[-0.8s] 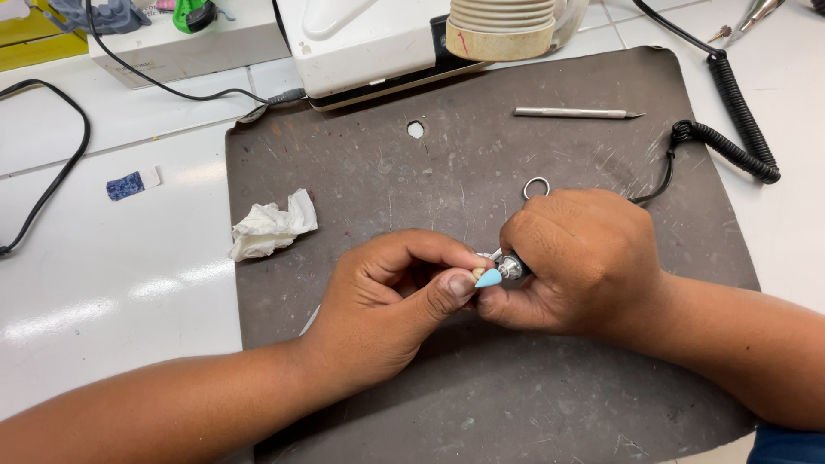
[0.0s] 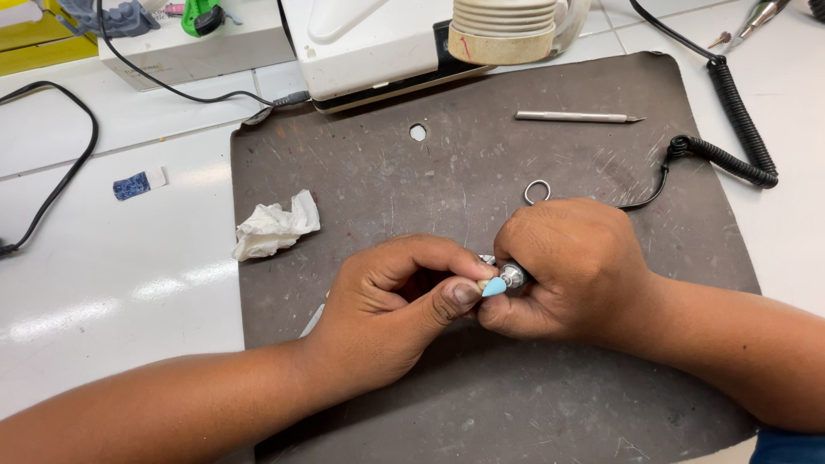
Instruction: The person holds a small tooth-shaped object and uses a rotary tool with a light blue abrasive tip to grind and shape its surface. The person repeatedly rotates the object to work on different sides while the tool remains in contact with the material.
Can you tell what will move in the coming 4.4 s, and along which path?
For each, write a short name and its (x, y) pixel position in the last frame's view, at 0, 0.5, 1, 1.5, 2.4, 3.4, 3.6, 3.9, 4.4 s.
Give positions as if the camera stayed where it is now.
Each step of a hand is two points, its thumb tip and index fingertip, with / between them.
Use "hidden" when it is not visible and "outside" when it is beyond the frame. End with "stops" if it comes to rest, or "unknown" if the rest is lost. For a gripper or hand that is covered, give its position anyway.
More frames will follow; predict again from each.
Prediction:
small ivory tooth-shaped crown: (483, 285) (486, 288) (486, 285) (470, 263) (470, 270) (475, 268) stops
rotary tool with light blue tip: (513, 275) (514, 280) (514, 278) (527, 274) (557, 304) (537, 264) (535, 262) (524, 260) (518, 261)
left hand: (469, 293)/(483, 279) (475, 294)/(486, 283) (472, 293)/(487, 282) (453, 265)/(475, 263) (454, 271)/(474, 273) (457, 272)/(474, 271) (458, 270)/(474, 269) (461, 274)/(475, 271) (460, 267)/(472, 265)
right hand: (467, 297)/(515, 267) (473, 293)/(516, 273) (469, 295)/(514, 271) (476, 291)/(522, 267) (506, 251)/(493, 228) (491, 300)/(532, 247) (478, 298)/(565, 256) (465, 302)/(561, 261) (467, 283)/(555, 260)

